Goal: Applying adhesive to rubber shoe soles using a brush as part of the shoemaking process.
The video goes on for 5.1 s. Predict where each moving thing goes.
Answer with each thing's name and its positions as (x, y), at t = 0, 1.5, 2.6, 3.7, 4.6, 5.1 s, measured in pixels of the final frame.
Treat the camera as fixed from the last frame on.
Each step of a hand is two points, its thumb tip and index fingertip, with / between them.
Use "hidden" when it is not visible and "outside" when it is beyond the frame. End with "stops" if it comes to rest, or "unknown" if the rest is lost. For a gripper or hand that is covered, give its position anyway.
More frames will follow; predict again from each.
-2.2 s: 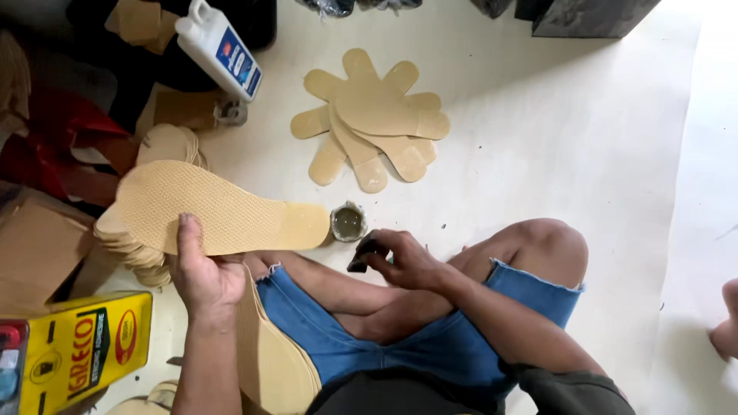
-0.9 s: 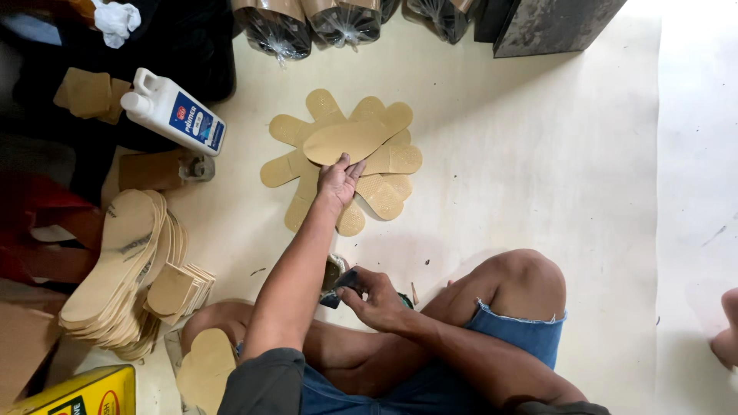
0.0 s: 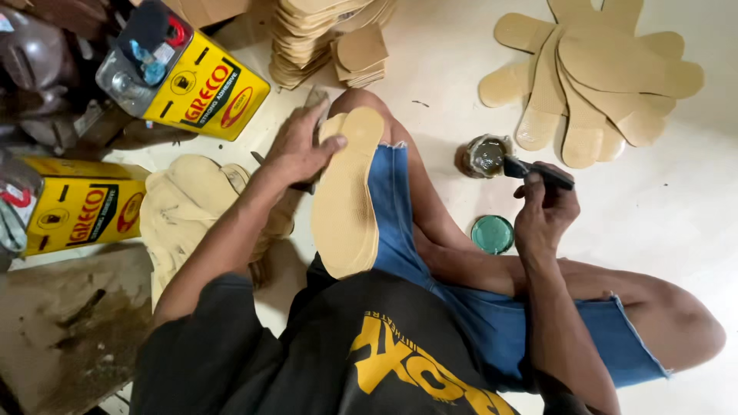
black glue brush: (537, 173) (504, 164) (510, 173) (511, 182) (522, 184) (513, 187)
tan rubber shoe sole: (345, 194) (330, 151) (403, 99) (409, 107) (418, 107) (411, 108)
left hand: (344, 138)/(328, 99) (346, 163)/(355, 149) (412, 156)/(415, 84) (418, 177)/(430, 98) (421, 179)/(444, 130) (414, 182)/(435, 133)
right hand: (534, 174)/(532, 174) (499, 170)/(502, 171) (507, 175)/(506, 168) (508, 180)/(510, 173) (521, 183)/(520, 181) (506, 181)/(507, 181)

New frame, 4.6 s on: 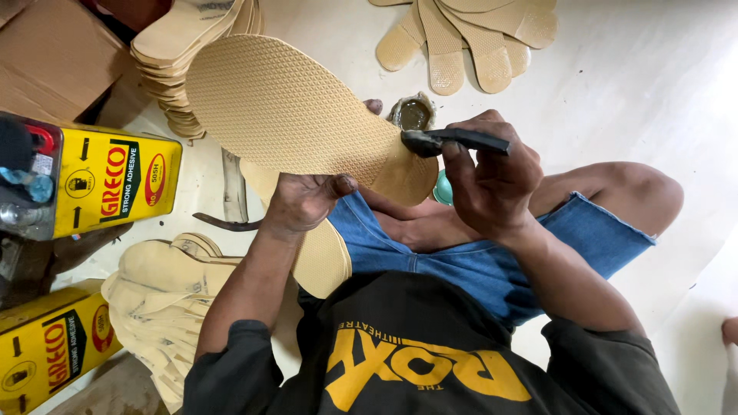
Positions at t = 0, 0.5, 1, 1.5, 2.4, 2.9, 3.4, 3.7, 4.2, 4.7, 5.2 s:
black glue brush: (454, 141) (446, 148) (450, 147) (456, 134) (419, 187) (396, 212) (424, 171) (444, 139) (407, 205) (452, 155) (406, 176)
tan rubber shoe sole: (306, 118) (303, 119) (309, 121) (312, 122) (307, 119) (308, 119) (311, 116) (313, 118) (309, 113) (310, 97) (319, 95)
left hand: (360, 175)/(357, 120) (357, 179)/(353, 125) (356, 180)/(352, 130) (355, 183)/(350, 134) (369, 171)/(358, 113) (376, 168)/(360, 113) (369, 164)/(361, 111) (360, 175)/(358, 133) (369, 172)/(353, 105) (338, 139)/(348, 135) (350, 137)/(349, 153)
right hand: (453, 140)/(451, 139) (437, 144)/(438, 144) (445, 142)/(443, 140) (451, 132)/(448, 131) (411, 183)/(408, 173) (390, 217)/(389, 207) (421, 168)/(418, 160) (441, 133)/(436, 136) (401, 214)/(402, 191) (449, 154)/(443, 154) (403, 172)/(400, 164)

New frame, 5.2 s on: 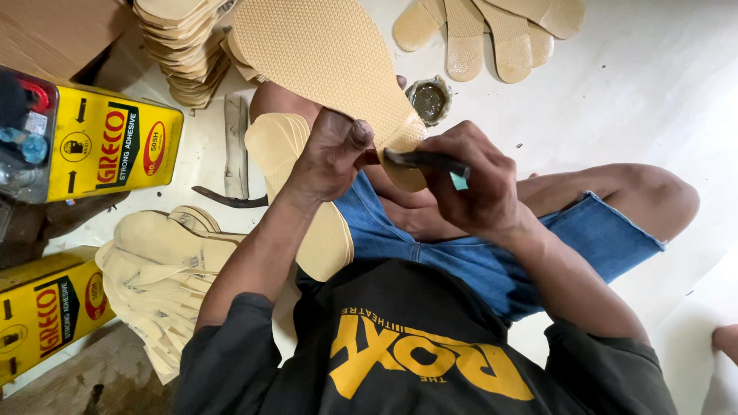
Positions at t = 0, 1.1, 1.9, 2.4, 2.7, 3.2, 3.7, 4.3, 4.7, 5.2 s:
black glue brush: (427, 161) (430, 209) (456, 161) (443, 132) (458, 152) (435, 144) (462, 107) (462, 139) (430, 105) (452, 123)
tan rubber shoe sole: (337, 69) (365, 82) (351, 72) (356, 74) (332, 59) (325, 64) (331, 67) (299, 73) (286, 87) (314, 93)
left hand: (366, 116)/(363, 133) (345, 103)/(350, 106) (324, 86)/(388, 72) (334, 86)/(395, 68) (321, 78)/(373, 52) (321, 79)/(346, 42) (341, 99)/(349, 52) (323, 95)/(329, 62) (306, 105)/(301, 75) (319, 113)/(331, 80)
right hand: (424, 157)/(421, 148) (410, 221)/(413, 204) (454, 165)/(447, 151) (441, 136)/(431, 126) (453, 152)/(455, 140) (441, 145)/(437, 137) (462, 108)/(462, 98) (464, 140)/(456, 134) (428, 116)/(434, 112) (458, 127)/(457, 130)

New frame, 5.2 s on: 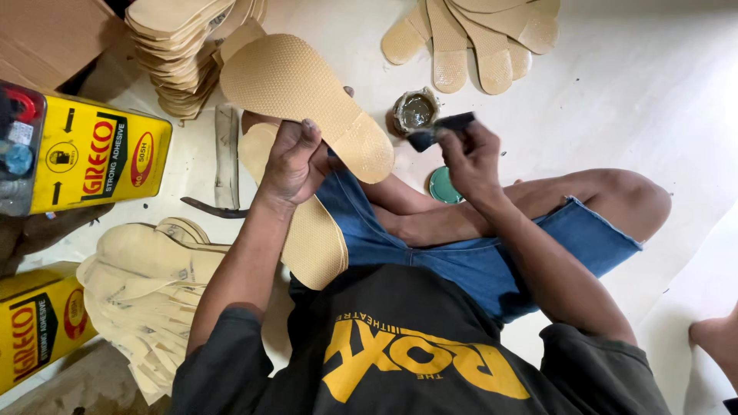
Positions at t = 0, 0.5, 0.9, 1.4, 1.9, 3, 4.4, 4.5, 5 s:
black glue brush: (441, 130) (402, 174) (434, 182) (410, 174) (430, 177) (456, 147) (498, 103) (497, 104) (510, 96)
tan rubber shoe sole: (309, 101) (331, 95) (329, 99) (335, 92) (336, 96) (298, 58) outside outside outside
left hand: (314, 120)/(324, 89) (347, 115)/(366, 111) (331, 110)/(369, 92) (337, 110)/(372, 88) (311, 102)/(352, 75) (349, 99)/(335, 59) outside outside (478, 8)/outside
right hand: (446, 134)/(445, 138) (407, 170)/(387, 163) (441, 170)/(421, 169) (416, 172)/(398, 166) (427, 171)/(416, 170) (453, 149)/(448, 145) (499, 102)/(494, 100) (497, 103)/(493, 100) (511, 96)/(508, 92)

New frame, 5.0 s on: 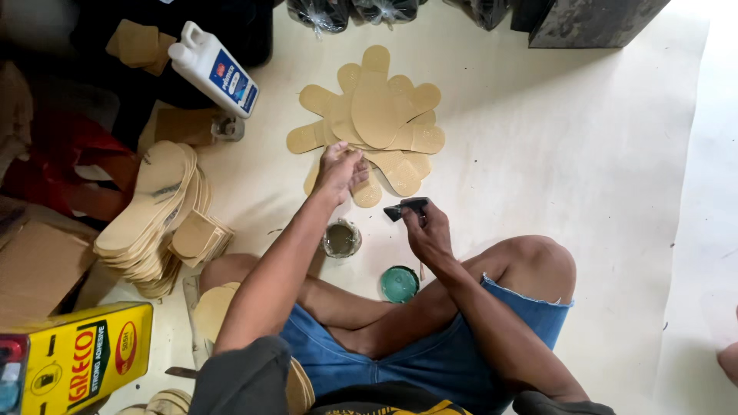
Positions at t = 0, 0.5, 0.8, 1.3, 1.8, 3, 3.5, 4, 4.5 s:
black glue brush: (406, 209) (390, 221) (377, 234) (333, 235) (343, 241) (356, 238) (355, 242) (318, 287) (277, 333)
tan rubber shoe sole: (219, 317) (219, 317) (242, 371) (209, 397) (228, 334) (119, 376) (203, 308) (196, 281) (197, 288)
left hand: (359, 152)/(344, 144) (202, 305)/(188, 290) (239, 331)/(173, 319) (165, 355)/(172, 351) outside/(194, 367) (126, 395)/(112, 359) (184, 319)/(210, 289) (237, 315)/(208, 267) (252, 333)/(217, 275)
right hand: (405, 209)/(404, 205) (389, 223)/(388, 217) (376, 238)/(376, 227) (342, 238)/(335, 236) (341, 244)/(336, 242) (358, 239)/(358, 237) (350, 246)/(349, 237) (316, 286)/(311, 281) (275, 336)/(272, 331)

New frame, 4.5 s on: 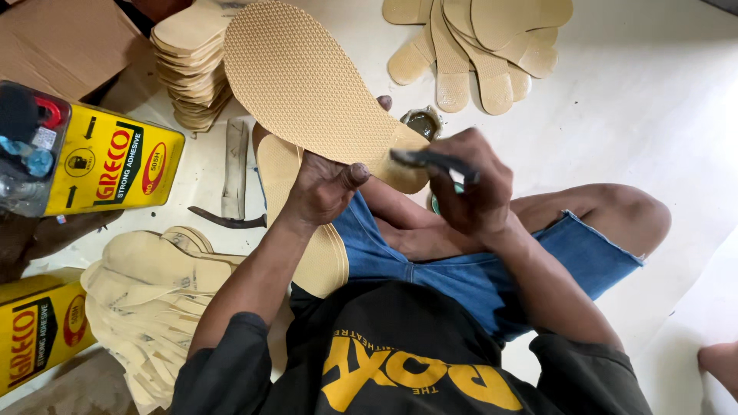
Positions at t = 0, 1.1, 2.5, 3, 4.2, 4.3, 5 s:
black glue brush: (434, 163) (440, 172) (416, 206) (401, 228) (454, 144) (435, 167) (432, 191)
tan rubber shoe sole: (319, 98) (326, 104) (322, 104) (324, 106) (336, 103) (334, 100) (362, 111)
left hand: (367, 168)/(345, 92) (376, 182)/(360, 112) (380, 175)/(369, 112) (378, 170)/(367, 111) (375, 156)/(369, 107) (376, 152)/(370, 104) (350, 136)/(368, 110)
right hand: (429, 165)/(428, 159) (439, 166)/(434, 164) (408, 205)/(408, 196) (408, 236)/(394, 221) (454, 146)/(446, 141) (434, 167)/(426, 166) (433, 190)/(421, 184)

